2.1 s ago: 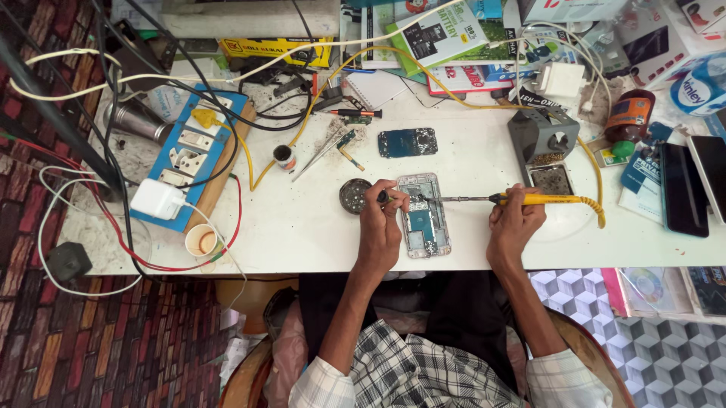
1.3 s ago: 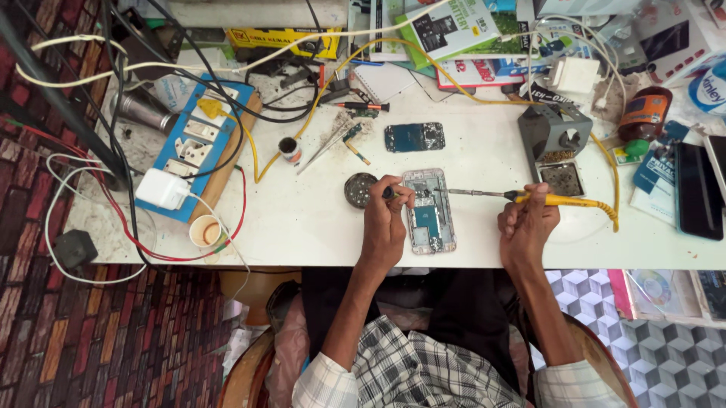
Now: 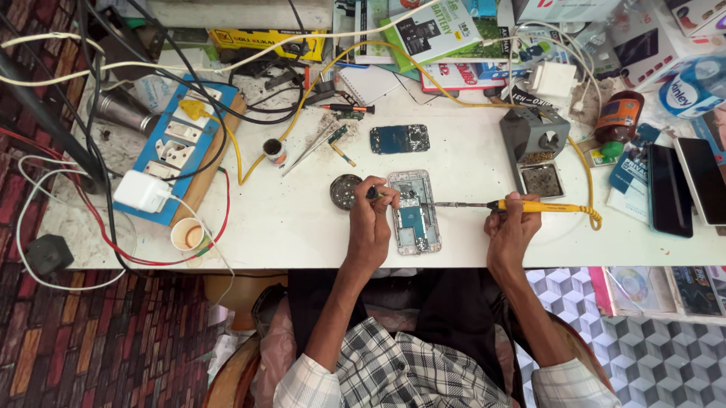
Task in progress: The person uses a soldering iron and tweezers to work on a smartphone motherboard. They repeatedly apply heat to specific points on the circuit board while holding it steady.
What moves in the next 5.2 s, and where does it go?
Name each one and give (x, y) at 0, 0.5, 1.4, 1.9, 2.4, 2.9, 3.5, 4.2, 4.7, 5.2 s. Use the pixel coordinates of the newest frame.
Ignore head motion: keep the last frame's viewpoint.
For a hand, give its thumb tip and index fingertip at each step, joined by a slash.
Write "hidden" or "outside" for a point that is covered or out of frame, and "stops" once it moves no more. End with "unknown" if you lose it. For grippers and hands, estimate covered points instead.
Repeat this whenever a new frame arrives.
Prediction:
right hand: (514, 193)/(515, 204) (515, 196)/(515, 206) (513, 191)/(512, 206) (517, 192)/(515, 202) (517, 191)/(511, 202) (515, 192)/(513, 200) (532, 193)/(514, 194) (525, 191)/(514, 195) stops

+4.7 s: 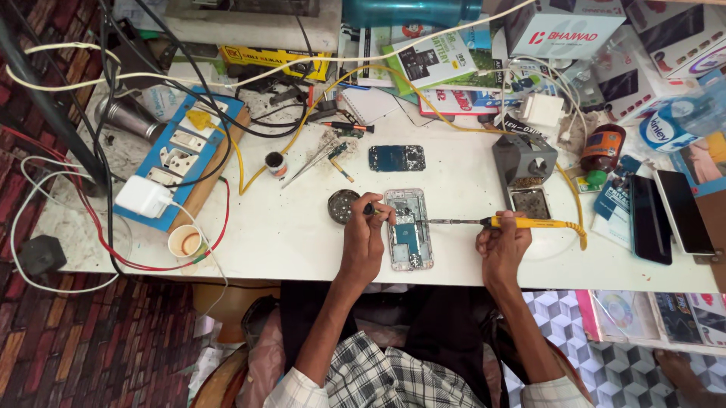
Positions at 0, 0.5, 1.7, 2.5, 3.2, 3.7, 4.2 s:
left hand: (381, 212)/(380, 198) (384, 214)/(382, 198) (389, 216)/(390, 195) (377, 211)/(377, 179) (384, 215)/(389, 190) stops

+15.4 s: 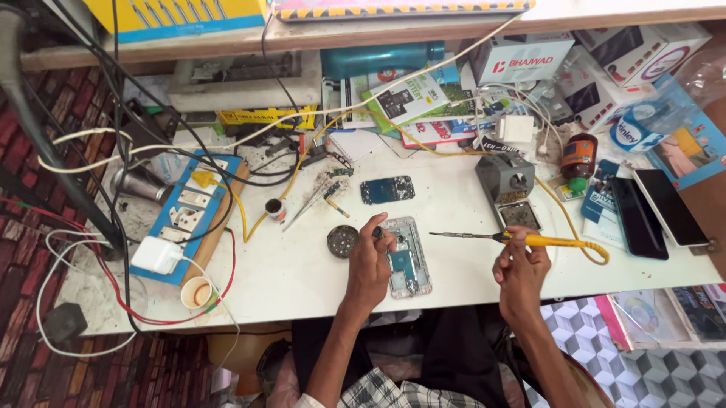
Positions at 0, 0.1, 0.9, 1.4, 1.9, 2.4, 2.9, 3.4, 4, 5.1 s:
yellow soldering iron: (516, 238) (520, 237) (523, 237) (497, 237) (495, 249) (495, 249) (495, 250) (495, 248) (525, 248) (493, 244)
small black-handled precision tool: (379, 233) (376, 233) (372, 233) (372, 235) (366, 233) (367, 235) (368, 235) (368, 236) (361, 232) (362, 234)
left hand: (382, 239)/(382, 215) (383, 237)/(378, 211) (381, 237)/(370, 209) (381, 240)/(376, 217) (376, 234)/(371, 215) (378, 236)/(372, 217) (376, 238)/(373, 220) (377, 236)/(374, 219) (372, 232)/(368, 216) (373, 236)/(367, 219)
right hand: (520, 231)/(508, 230) (525, 228)/(513, 229) (529, 225)/(520, 237) (500, 230)/(492, 234) (498, 235)/(490, 248) (493, 236)/(488, 248) (494, 236)/(488, 251) (495, 233)/(487, 246) (525, 250)/(519, 242) (496, 231)/(481, 238)

